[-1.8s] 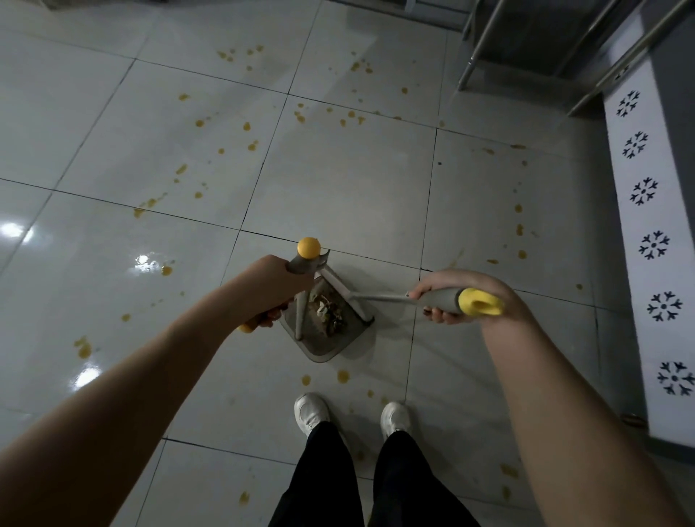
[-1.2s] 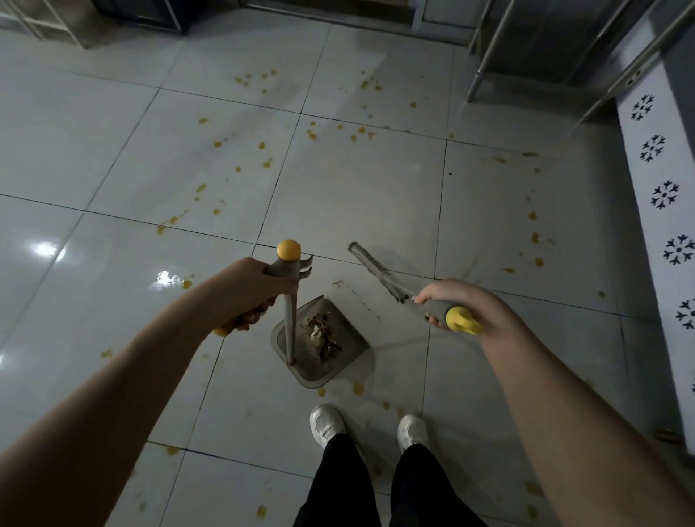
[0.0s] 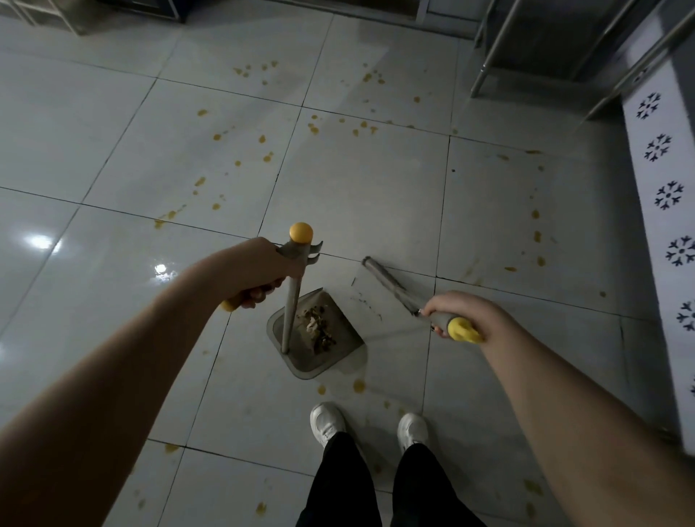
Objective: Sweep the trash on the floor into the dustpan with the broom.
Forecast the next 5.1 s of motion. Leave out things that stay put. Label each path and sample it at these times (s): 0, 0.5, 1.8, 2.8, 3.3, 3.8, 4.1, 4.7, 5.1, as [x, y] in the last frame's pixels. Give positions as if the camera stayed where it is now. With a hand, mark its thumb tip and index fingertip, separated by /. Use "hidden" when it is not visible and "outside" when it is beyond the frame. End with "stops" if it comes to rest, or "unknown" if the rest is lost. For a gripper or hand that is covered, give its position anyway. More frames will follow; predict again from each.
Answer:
grey broom with yellow-tipped handle: [418, 305] [359, 323] [378, 291] [377, 307] [387, 316] [383, 323] [369, 337] [365, 320] [364, 335]
long-handled grey dustpan: [312, 334] [306, 325] [302, 327] [301, 347] [302, 361] [280, 378] [277, 371] [283, 366] [286, 361]
left hand: [295, 275]/[277, 284] [304, 263]/[288, 272] [287, 280]/[268, 291] [280, 304]/[261, 313] [259, 315]/[242, 332] [238, 323]/[223, 343] [249, 319]/[233, 338] [254, 316]/[238, 335] [261, 306]/[246, 324]
right hand: [424, 317]/[426, 318] [364, 329]/[369, 335] [394, 295]/[405, 302] [384, 315]/[387, 317] [406, 323]/[415, 323] [389, 329]/[390, 332] [372, 349]/[377, 353] [380, 326]/[391, 333] [376, 338]/[389, 345]

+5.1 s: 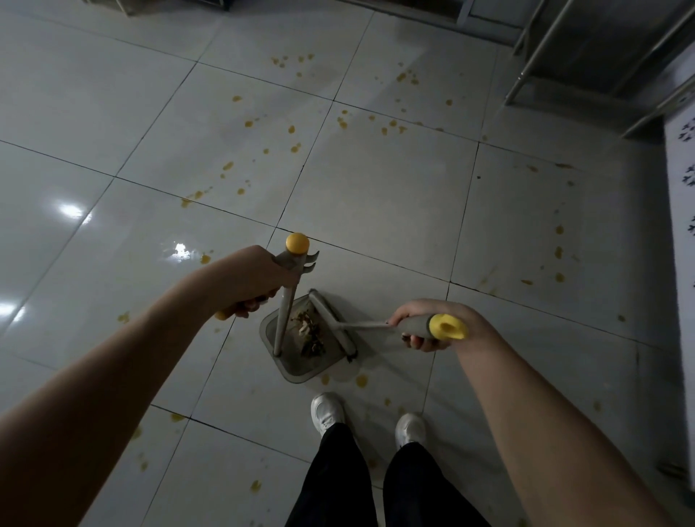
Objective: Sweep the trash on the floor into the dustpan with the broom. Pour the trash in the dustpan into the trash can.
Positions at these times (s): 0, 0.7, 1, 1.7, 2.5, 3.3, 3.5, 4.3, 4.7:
grey broom with yellow-tipped handle: [377, 325] [389, 318] [386, 321] [418, 325] [688, 419] outside outside hidden hidden
long-handled grey dustpan: [303, 338] [303, 338] [304, 340] [327, 365] [602, 499] outside hidden hidden hidden
pile of brown trash scraps: [308, 334] [308, 334] [308, 334] [308, 334] [440, 364] outside outside outside outside
left hand: [284, 284]/[269, 298] [282, 282]/[269, 296] [285, 287]/[271, 301] [290, 307]/[279, 321] [600, 309]/[580, 322] unknown
right hand: [389, 329]/[401, 337] [409, 308]/[413, 312] [401, 319]/[410, 324] [434, 319]/[438, 328] outside outside unknown

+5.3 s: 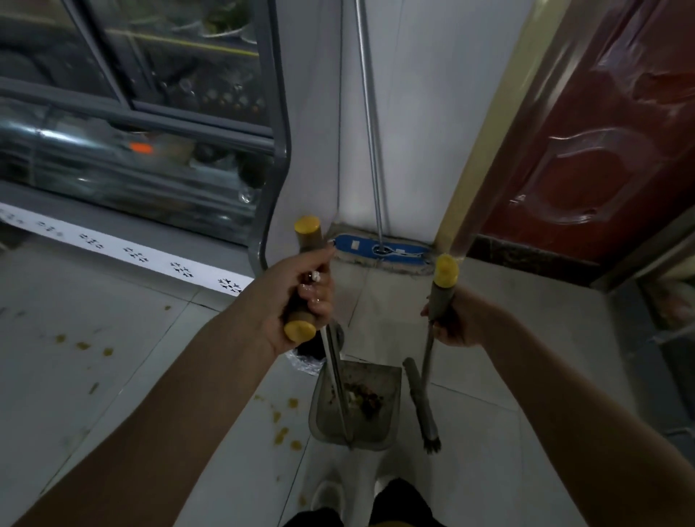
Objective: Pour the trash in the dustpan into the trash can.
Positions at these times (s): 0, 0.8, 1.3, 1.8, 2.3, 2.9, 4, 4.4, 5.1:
grey broom with yellow-tipped handle: [429, 350] [452, 327] [427, 330] [401, 337] [380, 347] [369, 365] [349, 365] [332, 375] [325, 382]
long-handled grey dustpan: [354, 403] [435, 337] [384, 317] [349, 314] [331, 325] [315, 331] [284, 335] [279, 340] [273, 347]
pile of brown trash scraps: [363, 400] [426, 335] [380, 318] [347, 315] [333, 322] [318, 328] [286, 333] [276, 344] [272, 351]
left hand: [339, 252]/[324, 267] [342, 247]/[344, 271] [295, 273]/[282, 293] [228, 295]/[237, 314] [241, 307]/[255, 323] [242, 331]/[240, 356] [189, 360]/[182, 388] [161, 392]/[167, 407] [149, 404]/[170, 410]
right hand: [430, 298]/[427, 318] [442, 289]/[447, 303] [423, 294]/[426, 302] [397, 302]/[399, 310] [367, 315]/[374, 322] [359, 331]/[365, 338] [341, 333]/[346, 338] [325, 342]/[331, 350] [316, 352]/[319, 360]

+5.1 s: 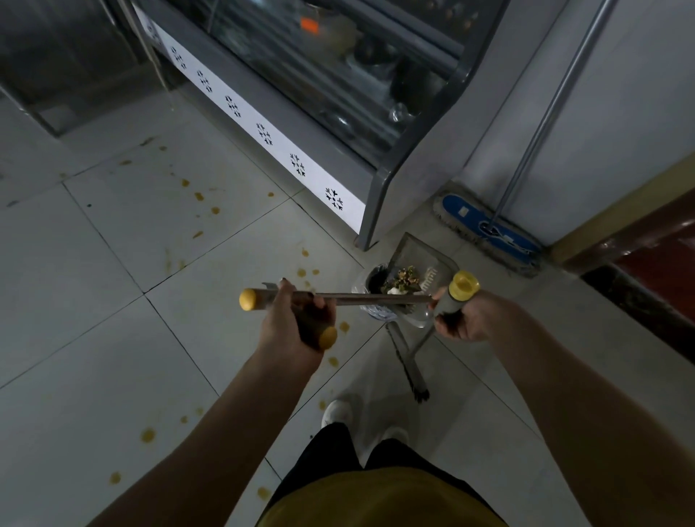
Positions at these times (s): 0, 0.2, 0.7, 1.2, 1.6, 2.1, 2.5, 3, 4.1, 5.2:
grey broom with yellow-tipped handle: [428, 334] [426, 337] [400, 341] [383, 337] [391, 335] [389, 332] [385, 328] [386, 328] [380, 327] [404, 321]
long-handled grey dustpan: [418, 279] [415, 278] [397, 276] [389, 280] [392, 269] [388, 263] [390, 259] [389, 257] [391, 258] [407, 260]
pile of brown trash scraps: [404, 281] [401, 281] [382, 285] [373, 291] [373, 291] hidden hidden hidden hidden hidden
left hand: [292, 275]/[306, 289] [265, 285]/[278, 297] [244, 312]/[255, 321] [227, 311]/[235, 321] [219, 337]/[223, 342] [210, 320]/[218, 324] [218, 311]/[230, 317] [209, 333]/[220, 340] [222, 300]/[229, 309] [255, 247]/[267, 250]
right hand: [430, 301]/[432, 311] [426, 304]/[429, 314] [405, 302]/[409, 312] [382, 309]/[387, 317] [389, 309]/[393, 316] [389, 304]/[393, 312] [387, 302]/[390, 309] [388, 304]/[392, 309] [382, 299]/[386, 307] [412, 287]/[415, 297]

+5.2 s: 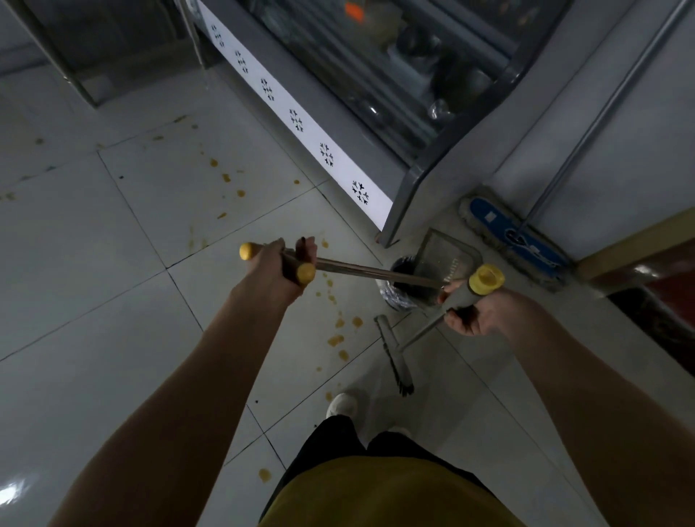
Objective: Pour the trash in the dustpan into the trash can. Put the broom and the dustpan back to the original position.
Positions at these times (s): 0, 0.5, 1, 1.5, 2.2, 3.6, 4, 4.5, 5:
grey broom with yellow-tipped handle: [429, 327] [479, 338] [530, 360] [555, 372] [604, 371] outside outside [654, 203] [582, 187]
long-handled grey dustpan: [443, 266] [456, 279] [470, 298] [475, 305] [482, 332] [589, 290] [554, 254] [521, 239] [501, 234]
left hand: [290, 237]/[300, 241] [437, 182]/[435, 188] [561, 178]/[561, 186] [637, 187]/[633, 189] outside outside outside [628, 117]/[625, 107] [569, 119]/[566, 116]
right hand: [441, 293]/[444, 304] [504, 312]/[507, 319] [569, 331]/[574, 344] [611, 340]/[609, 355] outside/[687, 358] outside outside outside/[687, 159] [613, 126]/[593, 143]

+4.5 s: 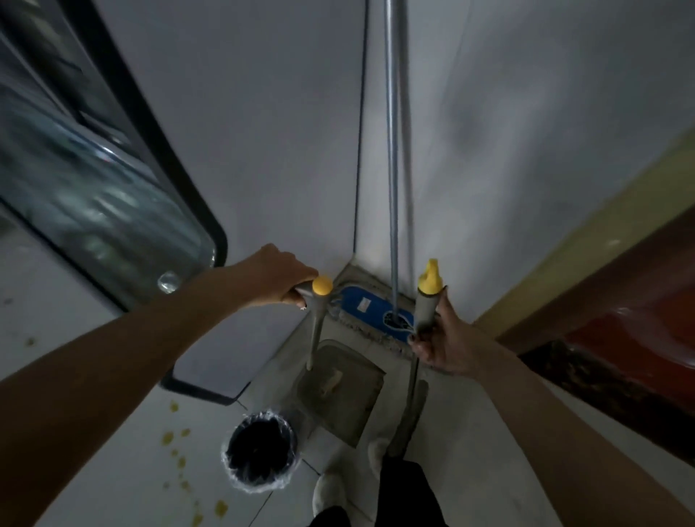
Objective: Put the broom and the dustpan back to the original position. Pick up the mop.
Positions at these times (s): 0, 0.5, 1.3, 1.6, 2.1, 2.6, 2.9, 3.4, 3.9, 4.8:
grey broom with yellow-tipped handle: [416, 361] [360, 329] [299, 310] [298, 311] [299, 312] [299, 312] [299, 312] [299, 312] hidden hidden
long-handled grey dustpan: [338, 388] [331, 370] [316, 371] [315, 372] [318, 379] [318, 379] [318, 379] hidden hidden hidden
blue flat mop with metal pole: [392, 136] [392, 136] [392, 136] [392, 136] [392, 136] [392, 136] [392, 136] [392, 136] [392, 136] [384, 67]
left hand: [307, 302]/[309, 281] [284, 283]/[288, 273] [232, 296]/[230, 281] [231, 295]/[230, 280] [229, 300]/[228, 278] [252, 204]/[246, 184] [306, 138]/[305, 117] [426, 8]/outside [407, 12]/outside [393, 77]/[396, 88]
right hand: [439, 290]/[409, 323] [350, 266]/[338, 288] [261, 266]/[264, 283] [261, 268]/[267, 282] [268, 256]/[273, 271] [291, 183]/[295, 194] [347, 118]/[350, 133] outside/[468, 13] outside/[437, 1] outside/[372, 25]

